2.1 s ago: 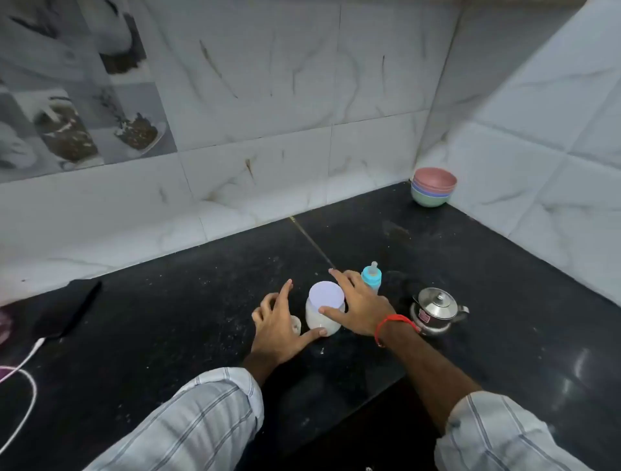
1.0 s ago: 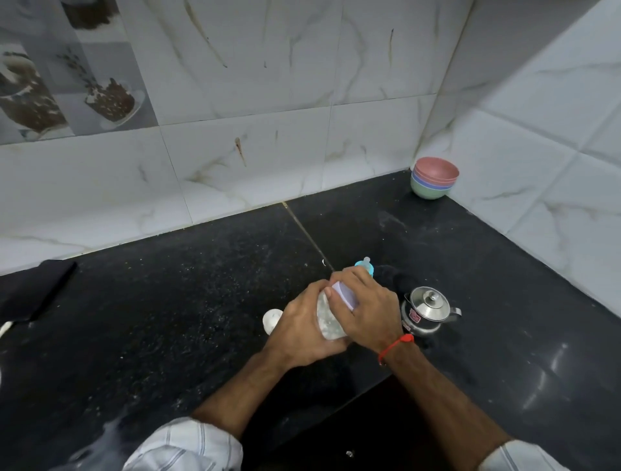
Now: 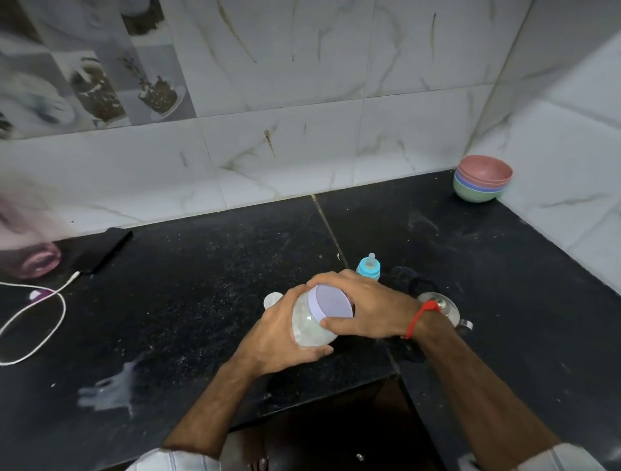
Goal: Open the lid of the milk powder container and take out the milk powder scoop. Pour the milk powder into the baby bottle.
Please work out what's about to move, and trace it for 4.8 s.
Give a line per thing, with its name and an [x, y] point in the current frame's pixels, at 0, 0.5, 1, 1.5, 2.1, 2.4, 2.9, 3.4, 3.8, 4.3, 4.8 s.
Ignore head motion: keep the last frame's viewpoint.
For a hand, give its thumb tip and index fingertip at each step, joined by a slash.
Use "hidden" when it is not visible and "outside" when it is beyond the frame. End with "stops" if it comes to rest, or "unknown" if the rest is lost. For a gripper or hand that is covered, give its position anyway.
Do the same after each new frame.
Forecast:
clear milk powder jar: [312, 322] [279, 311] [257, 309] [273, 319] [279, 315] [272, 310] [237, 311] [219, 311] [222, 311] [229, 311] [239, 318]
lavender jar lid: [331, 304] [329, 298] [318, 340] [307, 340] stops
pale green powder scoop: hidden [298, 308] [272, 308] [293, 316] [292, 313] [290, 301] [294, 285] [281, 303] [281, 300] [285, 289] [259, 306]
left hand: [332, 353]/[314, 283] [290, 347]/[280, 284] [271, 343]/[253, 280] [288, 349]/[272, 286] [295, 344]/[272, 285] [287, 339]/[261, 280] [258, 334]/[226, 287] [240, 333]/[203, 288] [243, 333]/[207, 287] [249, 336]/[215, 287] [261, 345]/[228, 295]
right hand: [322, 322]/[307, 282] [327, 324]/[317, 284] [317, 349]/[318, 334] [287, 310]/[288, 297] [291, 312]/[299, 315] [300, 297]/[302, 300] [304, 286]/[304, 291] [286, 307]/[290, 308] [288, 306]/[290, 306] [292, 295]/[291, 296] [247, 307]/[253, 304]

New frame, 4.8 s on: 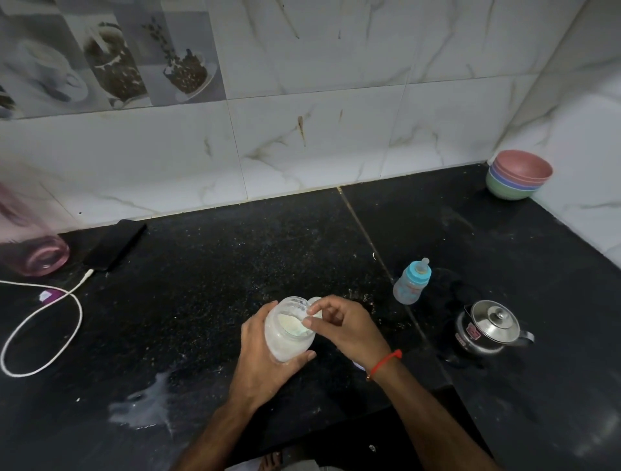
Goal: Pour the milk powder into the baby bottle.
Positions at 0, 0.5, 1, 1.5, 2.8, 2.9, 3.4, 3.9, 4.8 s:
pale green powder scoop: [310, 317] [295, 323] stops
small translucent bottle cap: [316, 303] [316, 303] [316, 303] [316, 303] [316, 303] [316, 303] [316, 303] [316, 303] [347, 289]
clear baby bottle: [408, 288] [408, 288] [405, 290] [379, 320] [354, 330] [340, 331] [329, 352] [319, 348] [318, 340]
blue bottle ring with teat: [419, 271] [419, 271] [418, 271] [404, 294] [429, 298] [413, 305] [370, 307] [378, 309] hidden
left hand: [315, 360]/[278, 305] [311, 356]/[269, 303] [315, 352]/[272, 299] [404, 340]/[376, 295] [377, 346]/[363, 322] [364, 348]/[346, 327] [352, 369]/[336, 346] [341, 360]/[324, 337] [342, 353]/[323, 328]
right hand: [303, 321]/[306, 316] [369, 324]/[382, 308] [401, 278]/[418, 263] [393, 298]/[410, 273] [393, 299]/[401, 283] [388, 311]/[395, 290] [358, 316]/[365, 291] [317, 320]/[316, 290] [338, 307]/[345, 277]

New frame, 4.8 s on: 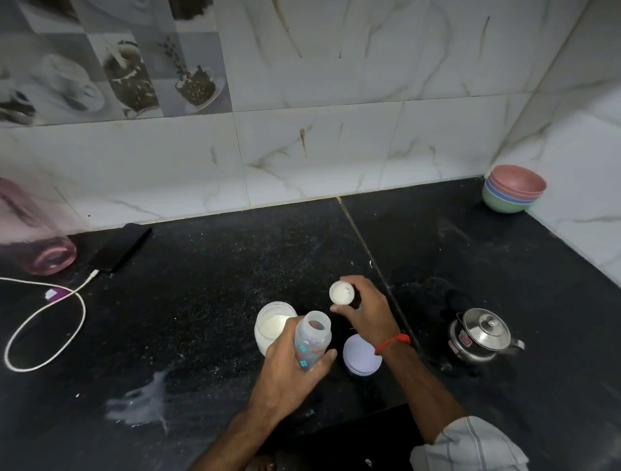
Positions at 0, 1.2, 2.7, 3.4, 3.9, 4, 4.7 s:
small translucent bottle cap: [342, 293] [401, 284] [405, 279] [403, 283] [409, 280] [397, 288] [403, 278]
clear baby bottle: [311, 341] [366, 312] [376, 314] stops
left hand: [335, 353]/[316, 328] [390, 330]/[368, 292] [402, 332]/[377, 291] [403, 333]/[378, 292] [403, 336]/[378, 295] [403, 336]/[377, 296] [397, 337]/[374, 297]
right hand: [333, 311]/[340, 283] [397, 289]/[388, 258] [402, 295]/[388, 273] [403, 298]/[390, 275] [404, 299]/[394, 276] [396, 304]/[385, 281] [396, 298]/[397, 270]

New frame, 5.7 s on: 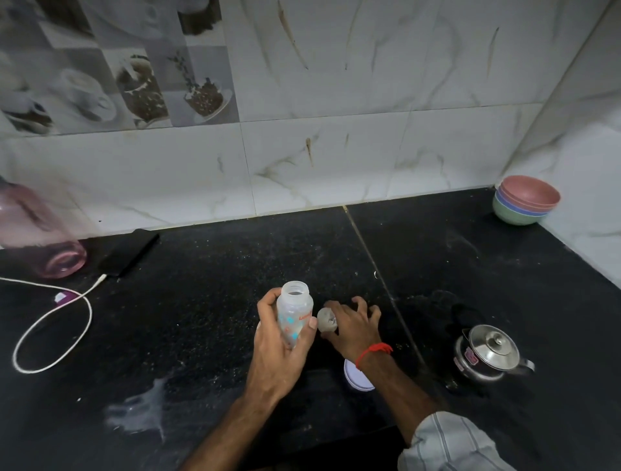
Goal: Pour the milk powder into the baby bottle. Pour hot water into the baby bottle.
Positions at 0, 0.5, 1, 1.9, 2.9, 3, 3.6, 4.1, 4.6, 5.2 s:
clear baby bottle: [294, 313] [327, 318] [375, 337] [401, 357] [411, 364] [411, 364] stops
small steel kettle: [488, 353] [488, 353] [504, 357] [549, 354] [512, 354] [509, 353] [498, 351] [494, 347] stops
left hand: [314, 320]/[286, 291] [344, 330]/[321, 298] [399, 351]/[376, 315] [418, 376]/[404, 334] [436, 388]/[413, 341] [434, 389]/[413, 340] [428, 389]/[412, 343] stops
right hand: [321, 334]/[326, 305] [473, 303]/[489, 294] [511, 345]/[525, 357] [528, 326]/[536, 336] [460, 312]/[476, 320] [456, 312]/[475, 321] [447, 313]/[475, 322] [449, 313]/[469, 316] [452, 311]/[471, 314] [453, 309]/[473, 311]

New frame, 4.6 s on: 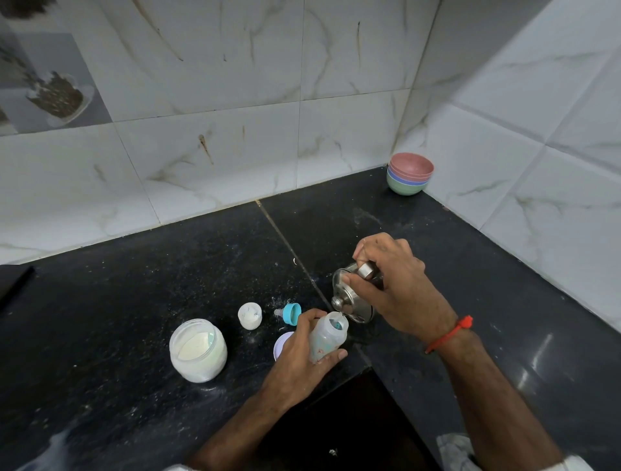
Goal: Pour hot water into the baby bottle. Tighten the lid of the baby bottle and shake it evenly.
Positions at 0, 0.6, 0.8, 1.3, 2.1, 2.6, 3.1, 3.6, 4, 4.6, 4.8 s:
clear baby bottle: [327, 336] [326, 338] [326, 339] [326, 340] [326, 329] [301, 321] [263, 318] [259, 325] [274, 323] [299, 323] [303, 322]
blue bottle ring with teat: [290, 314] [290, 314] [290, 314] [290, 314] [290, 314] [290, 314] [290, 314] [291, 309] [291, 283] [313, 293] [319, 294]
small steel kettle: [354, 293] [359, 292] [360, 293] [359, 295] [379, 287] [384, 305] stops
left hand: [346, 351]/[326, 314] [345, 351]/[325, 317] [344, 354]/[324, 319] [343, 356]/[325, 320] [347, 344]/[325, 307] [321, 328]/[302, 301] [284, 325]/[259, 303] [284, 335]/[256, 305] [296, 332]/[276, 300] [323, 331]/[309, 294] [328, 331]/[314, 294]
right hand: [344, 276]/[358, 275] [345, 274]/[359, 272] [345, 276]/[359, 273] [345, 277]/[359, 276] [369, 269]/[385, 276] [394, 293]/[405, 308] [408, 290]/[412, 286] [289, 321]/[293, 301] [286, 296]/[284, 271] [311, 310]/[322, 283] [319, 305]/[322, 266]

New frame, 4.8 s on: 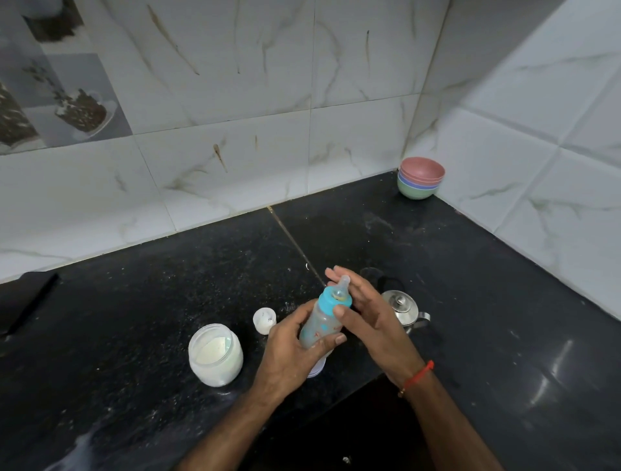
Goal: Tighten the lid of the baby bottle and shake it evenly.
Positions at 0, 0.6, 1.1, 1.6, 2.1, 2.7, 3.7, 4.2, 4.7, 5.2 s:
clear baby bottle: [319, 327] [322, 329] [337, 349] [339, 346] [336, 336] [327, 326] [345, 330] [368, 295] [403, 272] [337, 323]
blue bottle ring with teat: [336, 299] [338, 304] [357, 318] [359, 308] [365, 305] [340, 286] [371, 292] [406, 271] [446, 274] [366, 288]
left hand: [344, 335]/[329, 299] [345, 336]/[331, 298] [357, 353]/[353, 317] [349, 347]/[355, 319] [351, 344]/[354, 320] [350, 330]/[341, 290] [296, 285]/[279, 252] [304, 284]/[294, 259] [308, 291]/[299, 261] [310, 291]/[300, 258]
right hand: [334, 310]/[337, 272] [345, 308]/[356, 277] [335, 332]/[339, 268] [325, 324]/[318, 280] [326, 314]/[329, 280] [322, 294]/[338, 255] [357, 302]/[373, 262] [398, 273]/[410, 248] [426, 264]/[435, 255] [345, 305]/[370, 253]

